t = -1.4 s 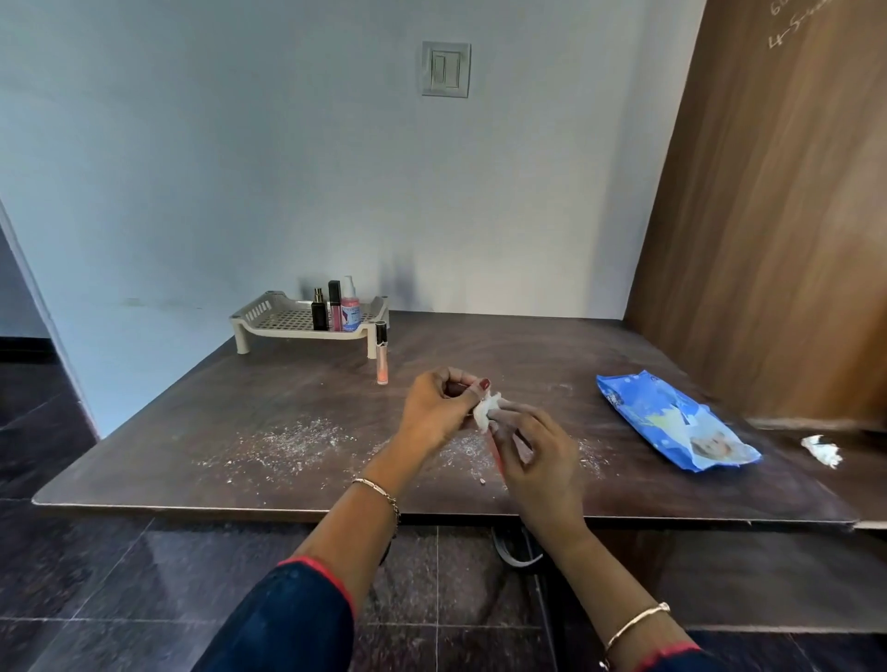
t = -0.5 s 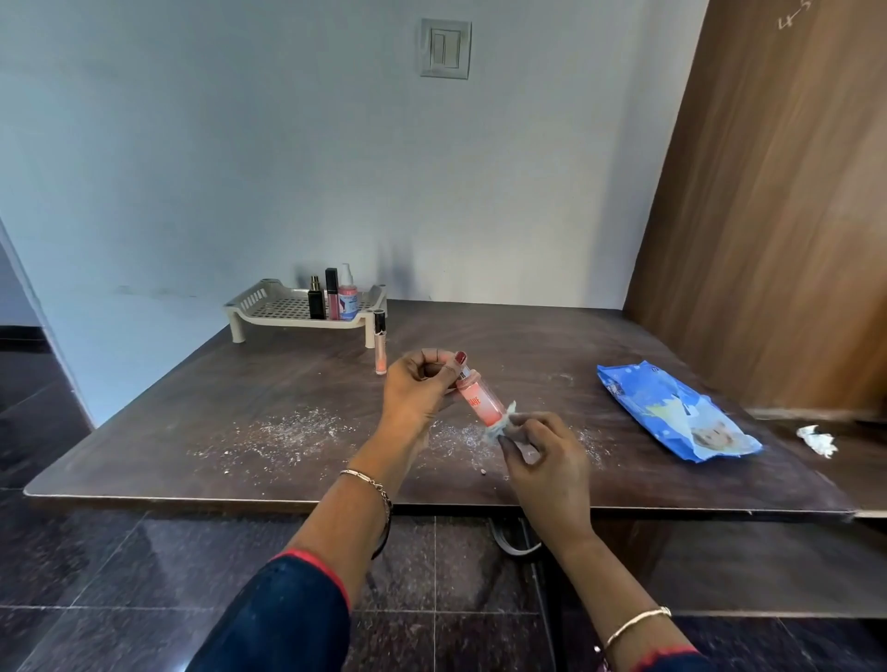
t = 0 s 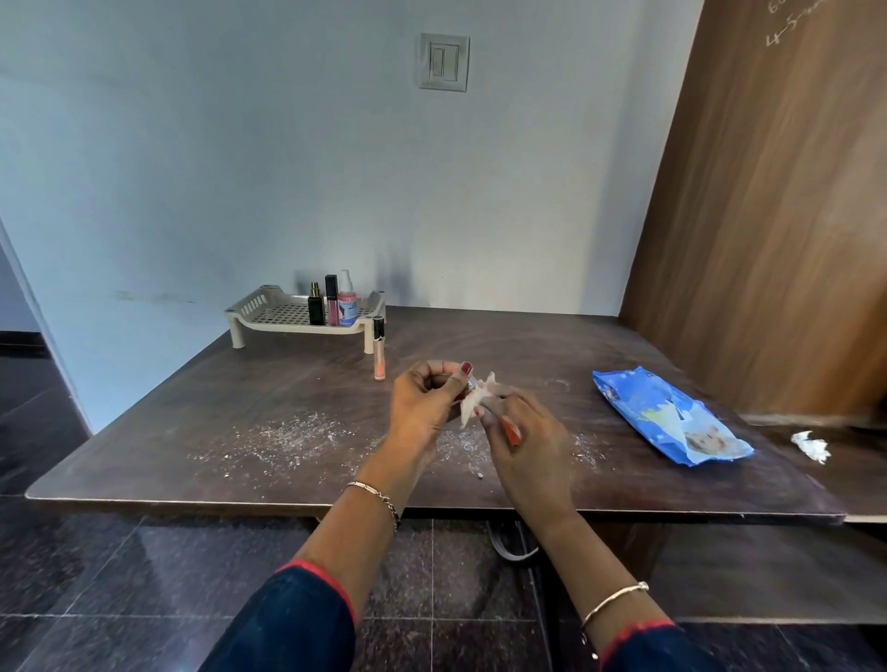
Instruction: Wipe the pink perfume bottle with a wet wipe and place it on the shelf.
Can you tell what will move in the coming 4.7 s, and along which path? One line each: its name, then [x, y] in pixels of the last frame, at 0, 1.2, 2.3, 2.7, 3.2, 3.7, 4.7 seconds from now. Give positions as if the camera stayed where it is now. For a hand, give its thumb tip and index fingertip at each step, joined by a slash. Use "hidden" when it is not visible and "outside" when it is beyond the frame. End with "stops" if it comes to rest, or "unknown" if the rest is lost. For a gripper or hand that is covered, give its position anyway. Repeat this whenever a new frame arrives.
pink perfume bottle: [504, 423] [489, 409] [498, 421] [501, 403] [505, 397] [510, 392] [517, 400]
white wet wipe: [478, 398] [510, 431] [515, 415] [523, 423] [485, 383] [539, 421] [546, 425]
left hand: [469, 370]/[466, 372] [468, 377]/[470, 369] [483, 377]/[494, 366] [480, 358]/[481, 348] [490, 378]/[489, 370] [477, 374]/[478, 356] [489, 379]/[486, 376]
right hand: [484, 411]/[485, 407] [515, 445]/[523, 452] [521, 424]/[511, 403] [502, 447]/[522, 408] [502, 411]/[498, 363] [539, 435]/[537, 418] [540, 408]/[536, 427]

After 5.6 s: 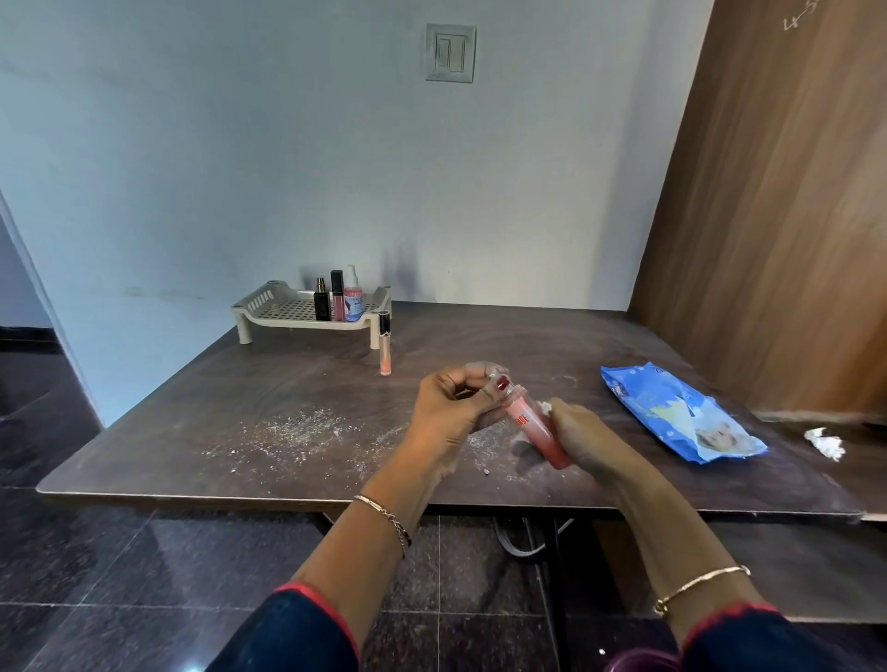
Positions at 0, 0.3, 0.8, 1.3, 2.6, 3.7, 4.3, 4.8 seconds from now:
pink perfume bottle: [534, 425] [533, 424] [531, 422] [523, 404] [466, 391] [460, 393] [471, 403] [483, 402]
white wet wipe: [546, 409] [516, 382] [541, 401] [555, 430] [538, 415] [464, 421] [488, 423] [521, 417]
left hand: [508, 387]/[508, 376] [502, 363]/[502, 358] [500, 380]/[508, 366] [493, 375]/[490, 357] [487, 405]/[471, 382] [458, 381]/[474, 396] [464, 388]/[478, 394] [489, 406]/[472, 381]
right hand: [545, 407]/[520, 431] [536, 370]/[534, 391] [521, 385]/[489, 427] [559, 408]/[530, 408] [544, 407]/[522, 414] [480, 445]/[455, 432] [511, 427]/[488, 410] [509, 419]/[511, 405]

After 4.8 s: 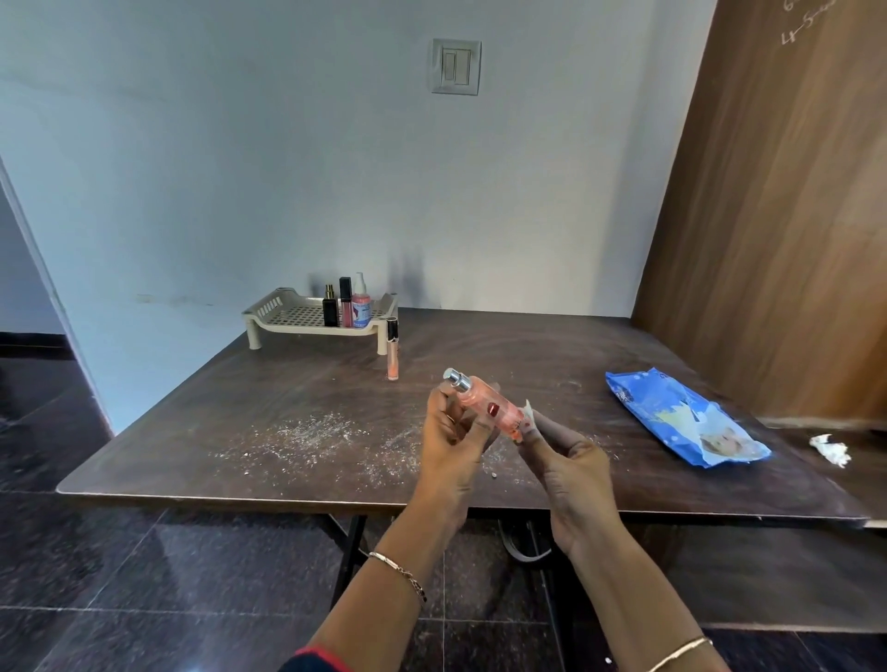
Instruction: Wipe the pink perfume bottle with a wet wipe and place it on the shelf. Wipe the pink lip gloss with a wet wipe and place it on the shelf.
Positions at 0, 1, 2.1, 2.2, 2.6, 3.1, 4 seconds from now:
pink perfume bottle: [492, 406] [400, 357] [304, 296] stops
white wet wipe: [528, 421] [441, 384] [324, 353] [323, 356] [325, 360] [355, 369] [432, 373]
left hand: [497, 410]/[480, 386] [412, 358]/[389, 334] [314, 294]/[298, 289] [315, 293]/[299, 288] [318, 301]/[304, 296] [336, 300]/[314, 285] [397, 315]/[396, 312]
right hand: [517, 423]/[519, 409] [428, 387]/[437, 383] [326, 356]/[328, 347] [326, 358]/[328, 350] [328, 361]/[331, 352] [357, 373]/[359, 362] [436, 374]/[440, 366]

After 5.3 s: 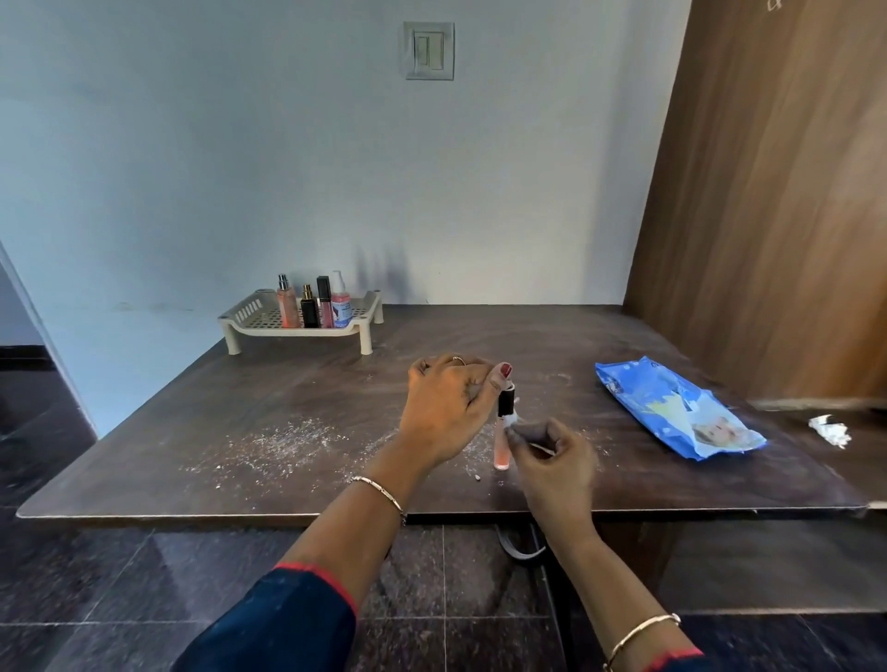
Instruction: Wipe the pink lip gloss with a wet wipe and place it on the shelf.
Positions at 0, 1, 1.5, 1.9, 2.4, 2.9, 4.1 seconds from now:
white wet wipe: [510, 421] [513, 405] [503, 458] [518, 461] [542, 414] [509, 440] [514, 439]
left hand: [508, 364]/[509, 385] [518, 372]/[496, 394] [518, 386]/[500, 395] [504, 394]/[508, 394] [502, 395]/[512, 395] [495, 391]/[511, 389] [515, 398]/[511, 397]
right hand: [510, 434]/[509, 438] [497, 416]/[517, 404] [497, 465]/[519, 442] [506, 455]/[525, 426] [541, 425]/[545, 423] [497, 441]/[514, 450] [503, 447]/[519, 435]

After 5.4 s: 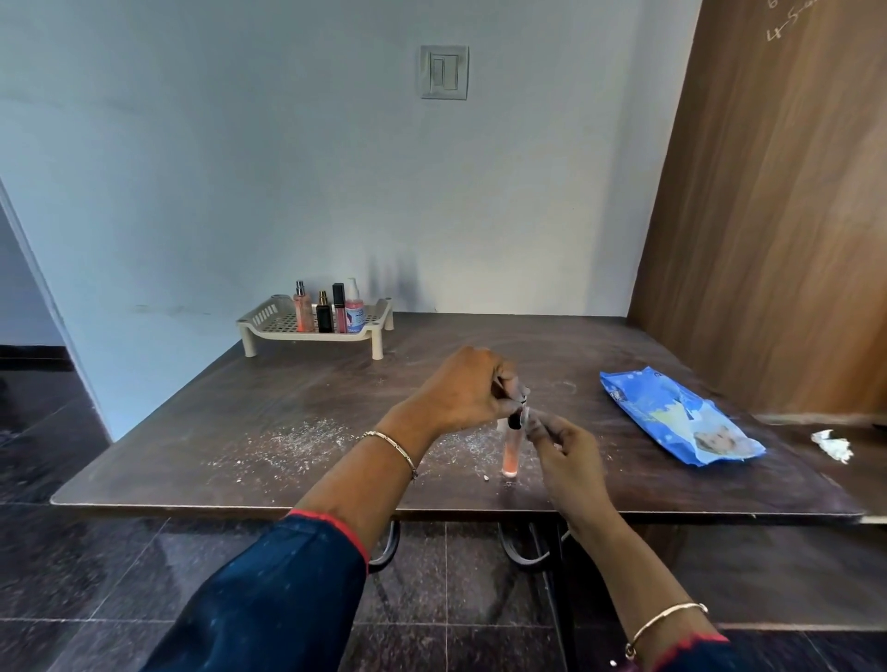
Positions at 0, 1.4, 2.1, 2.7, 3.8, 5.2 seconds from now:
white wet wipe: [525, 418] [526, 416] [520, 438] [520, 438] [495, 462] [448, 431]
pink lip gloss tube with black cap: [513, 441] [509, 442] [509, 444] [510, 441] [464, 474] [476, 414]
left hand: [515, 407]/[517, 402] [522, 394]/[501, 412] [527, 408]/[517, 406] [531, 412]/[518, 408] [439, 484]/[441, 470] [434, 449]/[444, 446]
right hand: [528, 418]/[510, 409] [527, 420]/[522, 428] [512, 448]/[515, 441] [509, 446]/[519, 428] [509, 466]/[496, 459] [462, 463]/[449, 439]

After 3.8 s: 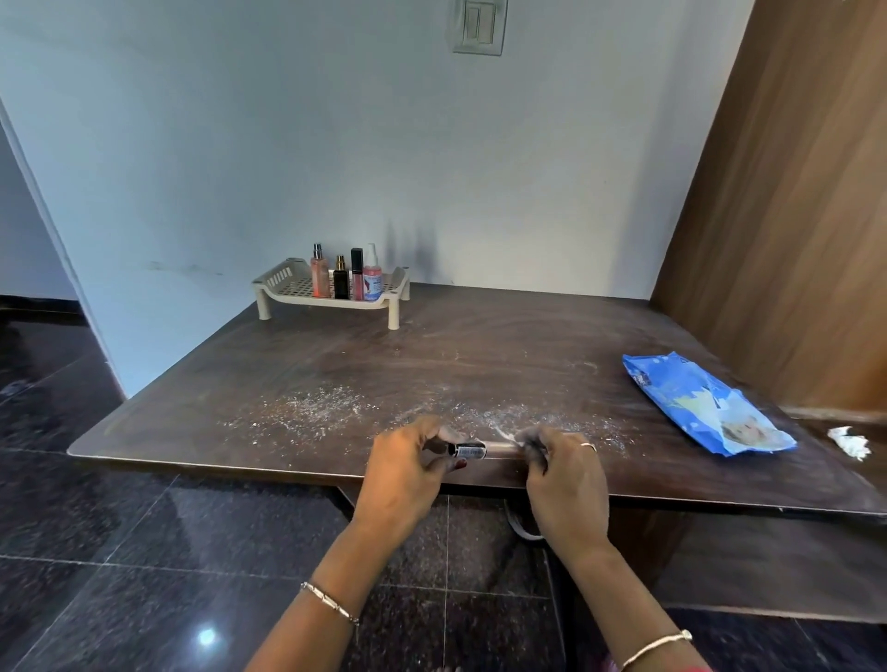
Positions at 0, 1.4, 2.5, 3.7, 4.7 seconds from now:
white wet wipe: [518, 441] [476, 406] [516, 322] [490, 362] [487, 381]
pink lip gloss tube with black cap: [488, 450] [507, 390] [500, 386] [492, 386] [484, 399]
left hand: [460, 459]/[465, 445] [462, 423]/[472, 421] [479, 425]/[496, 425] [482, 428]/[498, 415] [472, 395]/[505, 392]
right hand: [532, 445]/[519, 438] [490, 439]/[477, 415] [546, 348]/[525, 323] [515, 383]/[506, 357] [496, 405]/[499, 372]

